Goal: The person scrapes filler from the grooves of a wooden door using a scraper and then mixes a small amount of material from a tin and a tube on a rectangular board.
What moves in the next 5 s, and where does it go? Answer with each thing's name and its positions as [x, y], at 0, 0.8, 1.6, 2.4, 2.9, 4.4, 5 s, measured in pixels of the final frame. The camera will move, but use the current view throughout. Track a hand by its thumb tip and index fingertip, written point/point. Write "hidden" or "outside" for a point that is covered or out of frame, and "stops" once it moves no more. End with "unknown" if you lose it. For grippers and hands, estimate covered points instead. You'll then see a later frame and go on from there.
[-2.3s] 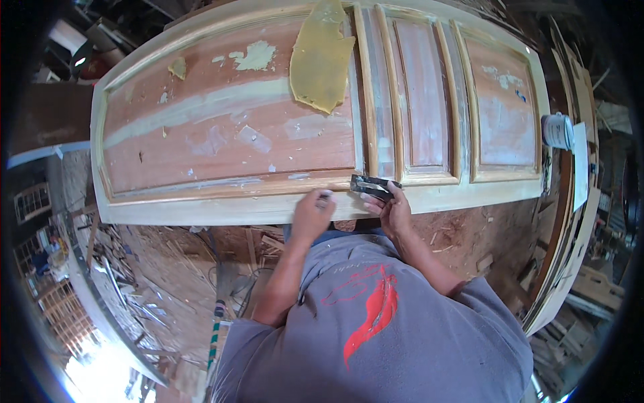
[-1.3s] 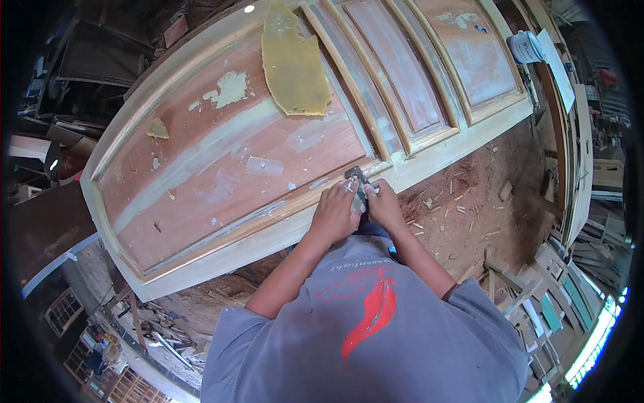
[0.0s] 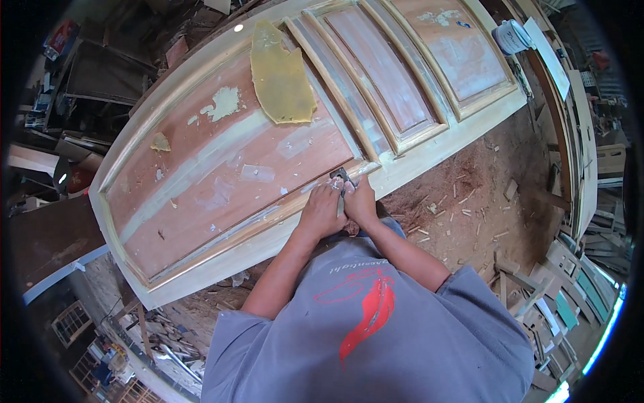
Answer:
dark flat metal scraper blade: [341, 185] [341, 184] [349, 183] [336, 188] [331, 192] [313, 204] [312, 205]
left hand: [342, 209]/[338, 180] [345, 210]/[338, 179] [352, 212]/[345, 177] [341, 216]/[334, 182] [335, 220]/[328, 187] [320, 230]/[310, 197] [317, 231]/[307, 197]
right hand: [347, 182]/[355, 181] [347, 179]/[354, 179] [353, 179]/[360, 178] [342, 185]/[349, 183] [336, 190]/[344, 191] [319, 199]/[329, 200] [316, 200]/[324, 200]

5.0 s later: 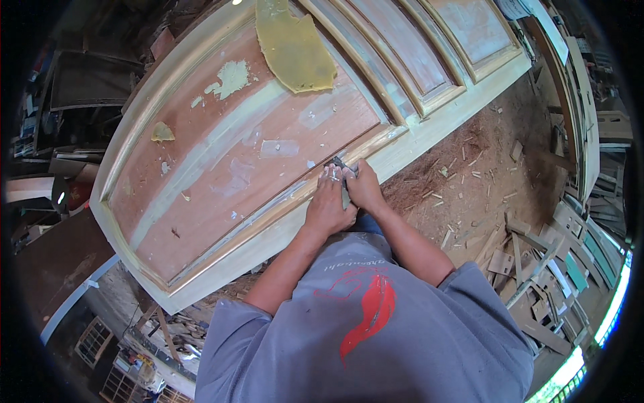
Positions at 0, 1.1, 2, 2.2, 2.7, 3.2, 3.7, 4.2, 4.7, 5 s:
dark flat metal scraper blade: [342, 175] [322, 188] [323, 190] [324, 191] [324, 186] [323, 187] [336, 174] [333, 176] [363, 161] [357, 159]
left hand: [351, 203]/[336, 168] [332, 217]/[318, 182] [332, 220]/[317, 183] [332, 219]/[318, 182] [300, 191]/[295, 180] [307, 180]/[303, 175] [312, 176]/[305, 171] [314, 174]/[307, 166] [316, 170]/[313, 167] [319, 171]/[316, 171]
right hand: [346, 170]/[353, 170] [327, 185]/[336, 185] [327, 187]/[337, 187] [328, 186]/[338, 186] [330, 183]/[338, 188] [331, 186]/[338, 188] [342, 172]/[351, 173] [339, 174]/[346, 174] [364, 169]/[371, 163] [370, 169]/[359, 158]

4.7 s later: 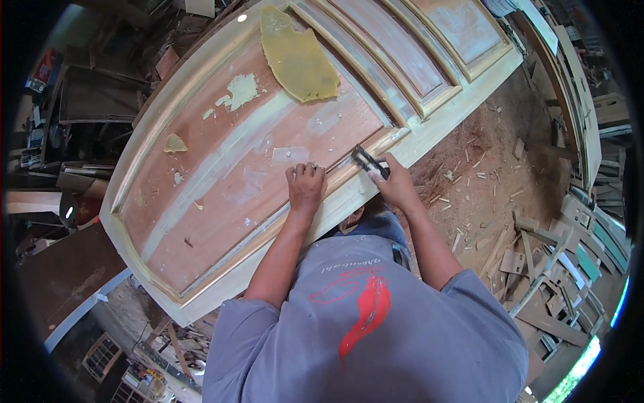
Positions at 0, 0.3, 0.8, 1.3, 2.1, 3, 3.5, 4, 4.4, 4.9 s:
dark flat metal scraper blade: [369, 163] [363, 162] [360, 165] [361, 162] [345, 139] [341, 139] [333, 142] [364, 119] [406, 102] [404, 136]
thin wooden strip: hidden hidden hidden hidden hidden [337, 165] [335, 165] [356, 156] [356, 156] [299, 137]
left hand: [324, 176]/[321, 173] [327, 177]/[325, 176] [326, 176]/[324, 175] [328, 176]/[325, 175] [327, 174]/[324, 172] [322, 177]/[320, 177] [320, 169]/[318, 167] [343, 172]/[334, 176] [337, 178]/[329, 183] [286, 166]/[280, 155]
right hand: [371, 171]/[377, 165] [376, 171]/[366, 161] [373, 173]/[362, 165] [374, 170]/[363, 163] [346, 140]/[343, 135] [336, 137]/[337, 132] [326, 139]/[333, 133] [365, 116]/[365, 111] [409, 96]/[409, 98] [410, 137]/[399, 130]

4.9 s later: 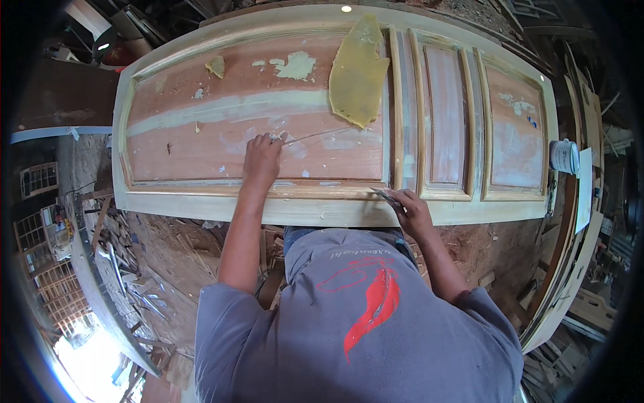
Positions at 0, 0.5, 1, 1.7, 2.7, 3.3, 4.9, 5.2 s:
dark flat metal scraper blade: [389, 199] [390, 198] [400, 194] [384, 177] [301, 199] [290, 201] [301, 202] [333, 217]
thin wooden strip: [310, 136] [300, 139] [300, 139] [299, 144] hidden hidden hidden hidden
left hand: [282, 151]/[284, 140] [345, 184]/[343, 182] [312, 217]/[311, 210] [262, 160]/[259, 151] [280, 191]/[282, 181] [282, 189]/[287, 183] [291, 186]/[290, 181] [294, 185]/[292, 180]
right hand: [394, 203]/[389, 192] [394, 204]/[390, 193] [399, 198]/[397, 188] [393, 182]/[389, 172] [313, 216]/[301, 198] [293, 222]/[291, 197] [304, 205]/[309, 205] [335, 219]/[339, 218]

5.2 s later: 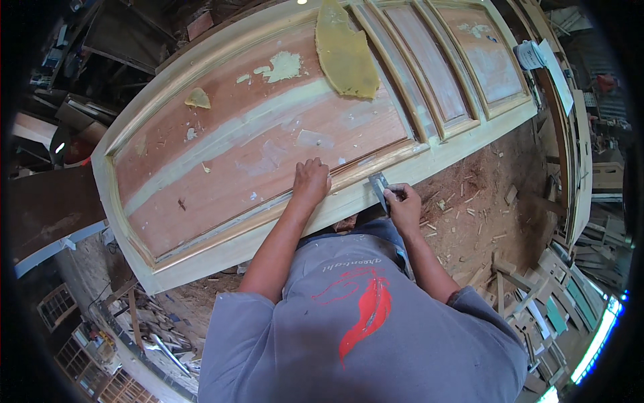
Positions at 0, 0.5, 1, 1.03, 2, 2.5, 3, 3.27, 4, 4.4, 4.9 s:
dark flat metal scraper blade: [381, 190] [383, 184] [386, 176] [387, 176] [422, 163] [411, 156] [373, 177] [336, 190] [280, 192] [296, 186] [306, 192]
thin wooden strip: hidden hidden [308, 184] [309, 184] [310, 238] [311, 262] hidden hidden hidden hidden hidden
left hand: [329, 180]/[325, 176] [338, 174]/[334, 171] [340, 179]/[336, 175] [342, 179]/[337, 176] [390, 168]/[378, 171] [291, 278]/[282, 270] [274, 204]/[266, 200] [249, 206]/[241, 203] [275, 233]/[270, 230] [231, 234]/[217, 234] [225, 224]/[203, 230]
right hand: [385, 191]/[387, 189] [388, 184]/[390, 181] [393, 178]/[395, 176] [393, 177]/[395, 175] [426, 163]/[427, 161] [416, 156]/[419, 155] [378, 174]/[380, 171] [337, 198]/[342, 186] [285, 199]/[279, 187] [298, 187]/[299, 183] [308, 197]/[308, 190]

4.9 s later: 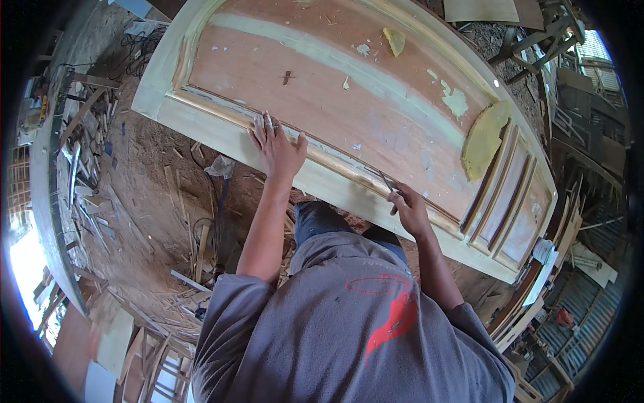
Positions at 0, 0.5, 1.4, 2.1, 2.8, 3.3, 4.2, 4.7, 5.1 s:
dark flat metal scraper blade: [390, 187] [382, 177] [390, 167] [323, 136] [317, 136] [313, 135] [335, 141] [363, 156] [386, 168]
left hand: [297, 135]/[270, 116] [320, 189]/[315, 179] [320, 155]/[296, 136] [243, 105]/[214, 94] [215, 95]/[183, 84] [229, 108]/[198, 85] [286, 139]/[257, 105] [330, 161]/[308, 126] [336, 183]/[332, 159]
right hand: [391, 193]/[389, 187] [389, 176]/[385, 175] [392, 173]/[393, 163] [327, 140]/[330, 131] [319, 141]/[323, 132] [316, 140]/[320, 131] [338, 146]/[341, 137] [367, 161]/[369, 151] [387, 177]/[390, 169]

